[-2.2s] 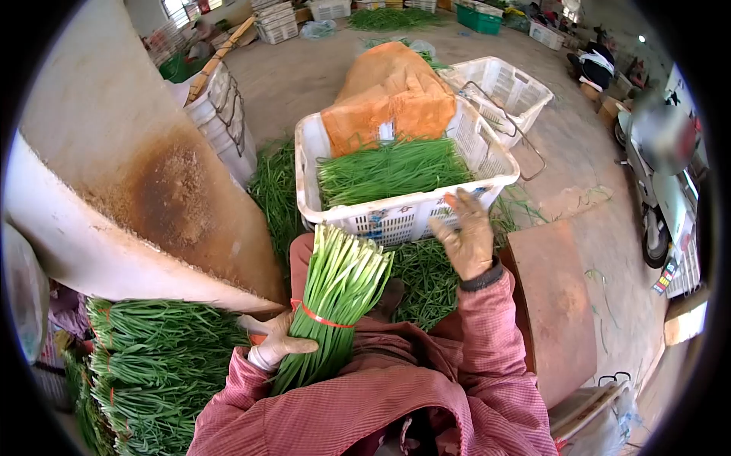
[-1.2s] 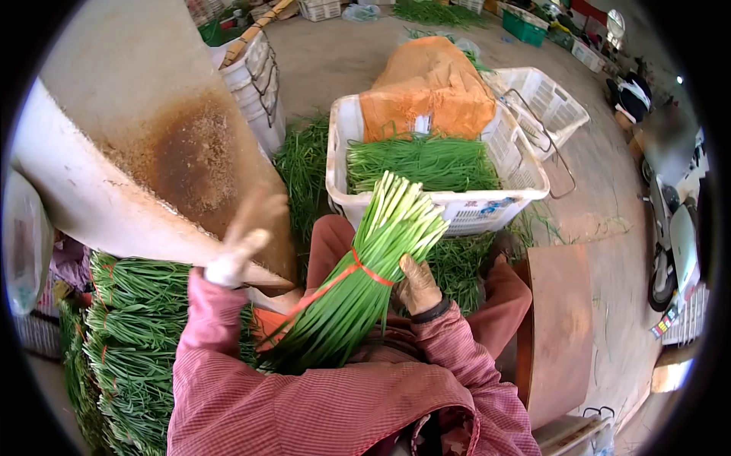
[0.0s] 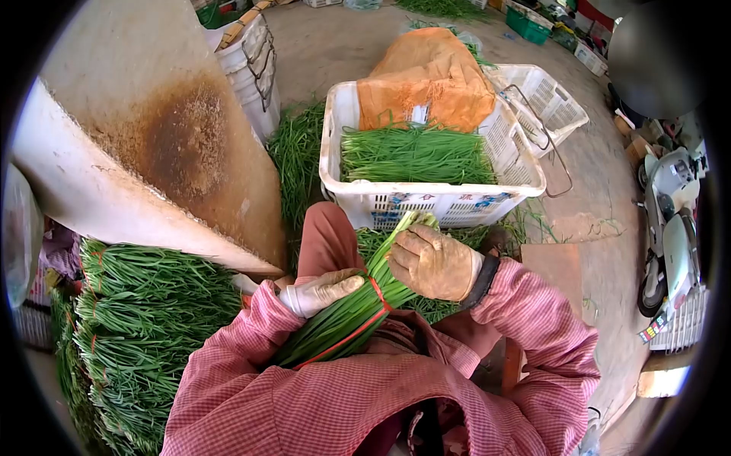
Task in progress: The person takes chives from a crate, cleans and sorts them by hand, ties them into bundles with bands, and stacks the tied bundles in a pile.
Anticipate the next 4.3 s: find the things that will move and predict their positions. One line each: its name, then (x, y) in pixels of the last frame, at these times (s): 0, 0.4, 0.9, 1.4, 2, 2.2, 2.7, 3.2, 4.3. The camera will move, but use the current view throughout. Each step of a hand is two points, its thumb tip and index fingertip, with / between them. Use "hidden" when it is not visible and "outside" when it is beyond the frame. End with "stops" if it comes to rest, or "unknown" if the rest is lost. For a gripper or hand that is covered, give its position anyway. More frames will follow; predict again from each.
chive bundle tied with red band: (363, 299) (357, 289) (349, 188) (302, 141) (297, 133) (226, 204) (110, 366) (136, 267) (136, 267)
left hand: (358, 280)/(372, 278) (349, 279)/(373, 276) (324, 164)/(327, 142) (232, 152)/(254, 133) (314, 244)/(264, 170) (251, 287)/(206, 239) (112, 367)/(110, 366) (224, 300)/(201, 306) (144, 296)/(145, 298)
right hand: (410, 272)/(401, 258) (460, 196)/(452, 186) (397, 205)/(419, 145) (280, 163)/(266, 113) (265, 211)/(276, 120) (199, 304)/(193, 199) (248, 259)/(250, 203) (307, 272)/(297, 242) (391, 279)/(388, 269)

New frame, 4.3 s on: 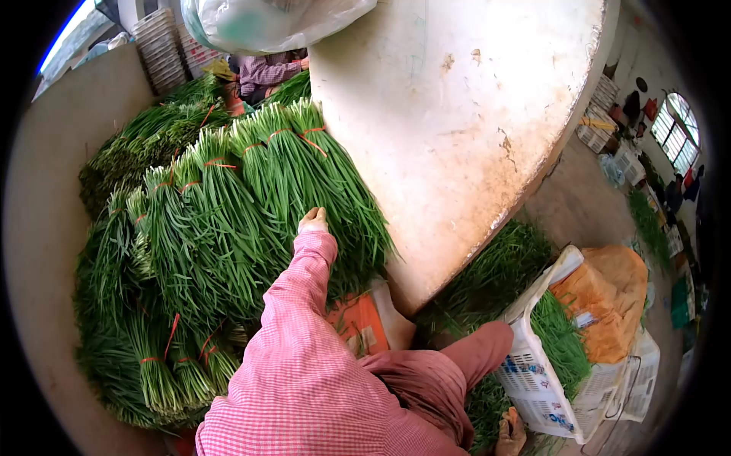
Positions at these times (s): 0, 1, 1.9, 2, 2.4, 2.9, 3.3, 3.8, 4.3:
left hand: (321, 210)/(315, 209) (354, 236)/(359, 237) (298, 264)/(297, 261) (315, 285)/(311, 276) (331, 270)/(322, 260) (465, 304)/(467, 290) (563, 386)/(575, 382) (549, 350)/(561, 347) (529, 300)/(539, 290)
right hand: (507, 422)/(510, 414) (488, 420)/(490, 411) (486, 425)/(493, 414) (483, 425)/(490, 414) (488, 435)/(497, 424) outside unknown

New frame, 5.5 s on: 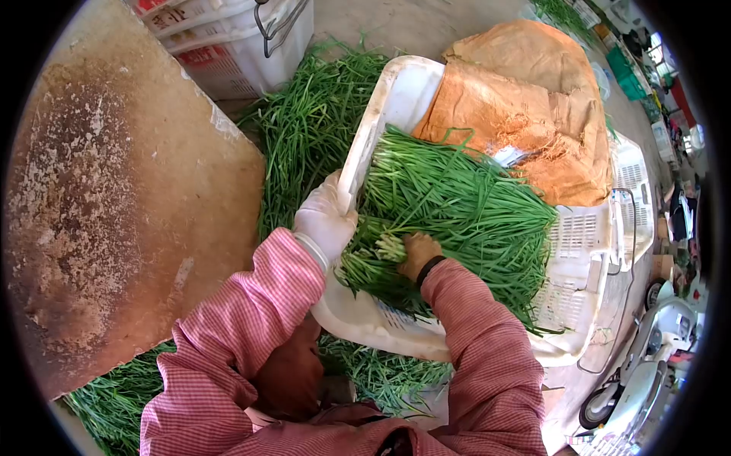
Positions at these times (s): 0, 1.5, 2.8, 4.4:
bunch of untied chives: (379, 260) (444, 237) (119, 435) (246, 447)
left hand: (351, 208)/(339, 174) (438, 211)/(445, 189) (120, 427)/(125, 383) outside/(238, 444)
right hand: (403, 269)/(408, 239) (451, 226)/(447, 219) unknown

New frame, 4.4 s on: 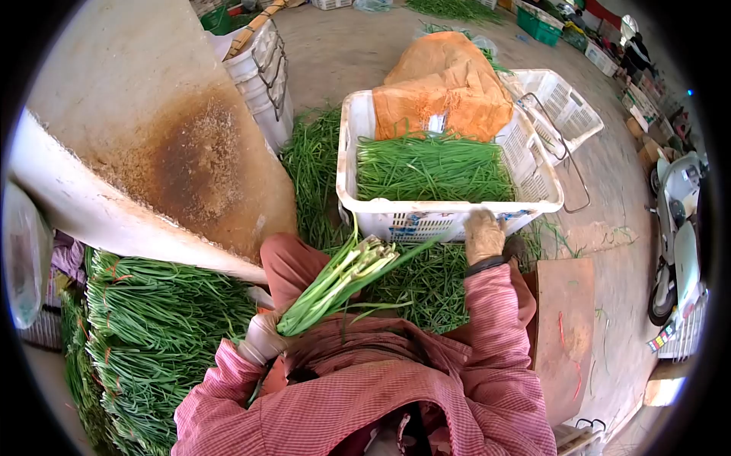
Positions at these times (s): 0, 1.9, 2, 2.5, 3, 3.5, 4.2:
bunch of untied chives: (311, 306) (322, 301) (324, 303) (333, 261) (364, 314) (366, 310) (354, 309)
left hand: (305, 336)/(304, 307) (318, 353)/(333, 331) (321, 354)/(334, 330) (320, 291)/(316, 268) (341, 362)/(321, 303) (361, 345)/(380, 304) (359, 335)/(363, 309)
right hand: (465, 237)/(466, 223) (473, 233)/(462, 230) (424, 258)/(416, 251) (408, 200)/(392, 188) (398, 229)/(363, 228) (458, 236)/(411, 231) (388, 290)/(397, 269)

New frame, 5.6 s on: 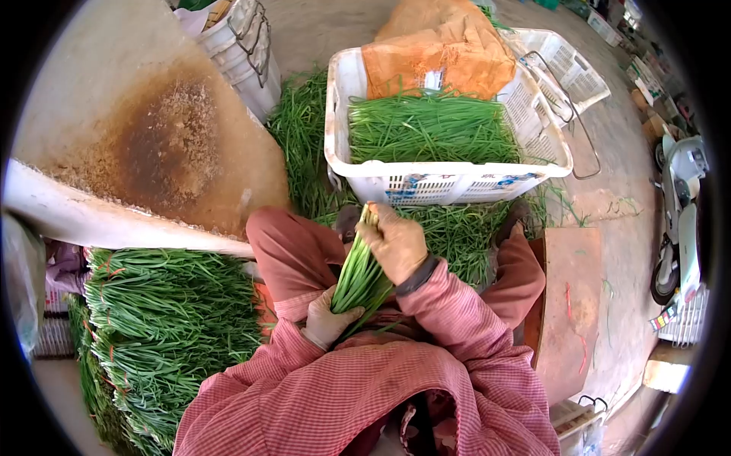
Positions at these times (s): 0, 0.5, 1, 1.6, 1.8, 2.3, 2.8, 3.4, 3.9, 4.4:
bunch of untied chives: (356, 287) (355, 286) (348, 290) (340, 288) (342, 284) (357, 291) (354, 280) (369, 282) (367, 296) (368, 293)
left hand: (362, 309)/(355, 287) (359, 307)/(355, 285) (346, 314)/(356, 287) (336, 309)/(347, 282) (333, 308)/(345, 280) (353, 323)/(375, 284) (351, 303)/(371, 279) (375, 313)/(378, 290) (365, 328)/(381, 299) (361, 327)/(386, 303)
right hand: (364, 219)/(368, 209) (416, 193)/(409, 184) (512, 156)/(496, 158) (411, 276)/(436, 232) (376, 255)/(370, 244) (448, 198)/(437, 207) (394, 240)/(379, 232) (418, 209)/(402, 194) (498, 171)/(475, 162) (397, 248)/(389, 210)

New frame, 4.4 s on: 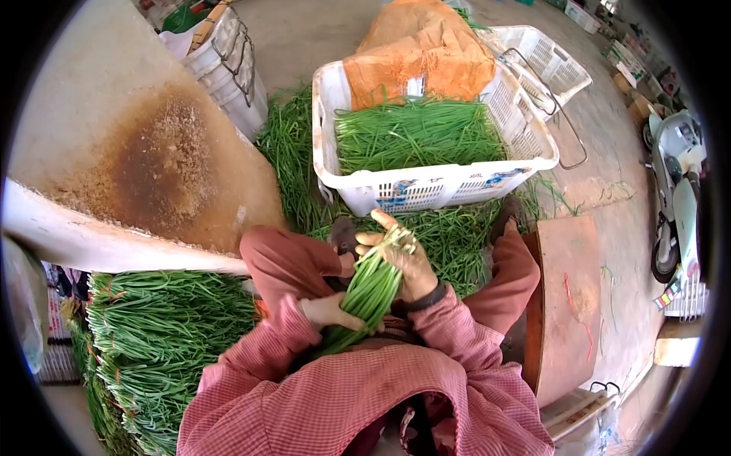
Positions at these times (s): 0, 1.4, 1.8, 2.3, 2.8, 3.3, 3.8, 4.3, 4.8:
bunch of untied chives: (365, 299) (265, 188) (281, 184) (354, 274) (377, 268) (385, 264) (384, 259) (371, 256) (380, 249)
left hand: (361, 333)/(384, 308) (233, 187)/(248, 153) (262, 176)/(266, 157) (258, 164)/(271, 157) (322, 247)/(356, 204) (398, 252)/(400, 218) (369, 241)/(388, 214) (355, 228)/(378, 198) (367, 230)/(381, 204)
right hand: (388, 252)/(378, 217) (295, 204)/(285, 153) (312, 214)/(306, 155) (366, 320)/(346, 302) (396, 303)/(361, 293) (375, 179)/(378, 158) (363, 197)/(368, 186) (496, 101)/(473, 103) (372, 167)/(369, 165)

